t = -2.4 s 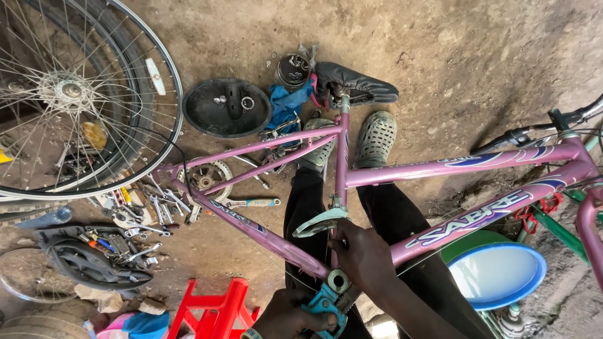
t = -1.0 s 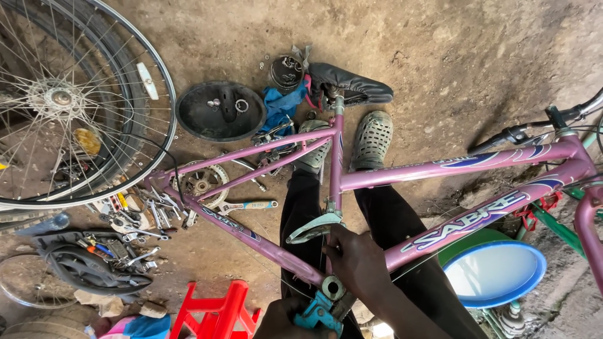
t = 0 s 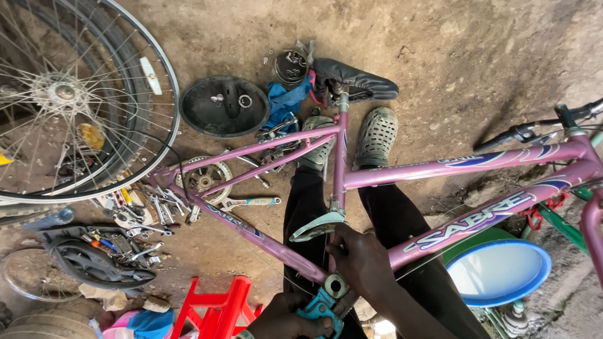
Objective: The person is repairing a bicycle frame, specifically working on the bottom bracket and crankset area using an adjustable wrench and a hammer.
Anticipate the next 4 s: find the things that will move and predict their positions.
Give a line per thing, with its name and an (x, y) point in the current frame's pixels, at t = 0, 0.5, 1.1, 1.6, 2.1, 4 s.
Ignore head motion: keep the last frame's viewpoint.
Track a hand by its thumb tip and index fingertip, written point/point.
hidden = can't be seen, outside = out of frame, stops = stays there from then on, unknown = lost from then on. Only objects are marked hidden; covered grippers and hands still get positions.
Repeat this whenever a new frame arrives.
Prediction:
left hand: (329, 323)/(329, 315) (331, 325)/(329, 316) (327, 318)/(330, 308) (328, 314)/(331, 300) (328, 318)/(332, 309) unknown

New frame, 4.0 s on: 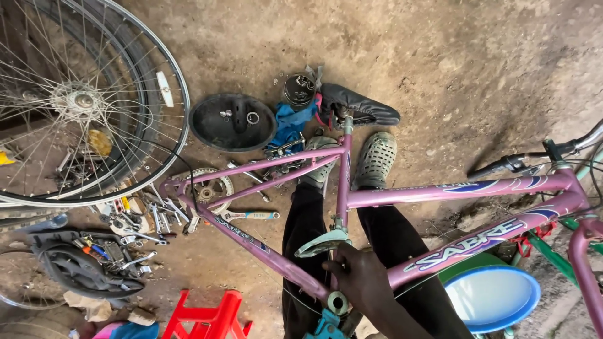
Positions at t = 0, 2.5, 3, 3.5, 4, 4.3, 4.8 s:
right hand: (325, 264)/(339, 271) (324, 271)/(346, 278) (332, 271)/(343, 281) (340, 264)/(355, 269) (333, 265)/(345, 276) (335, 264)/(349, 269) (335, 262)/(351, 269)

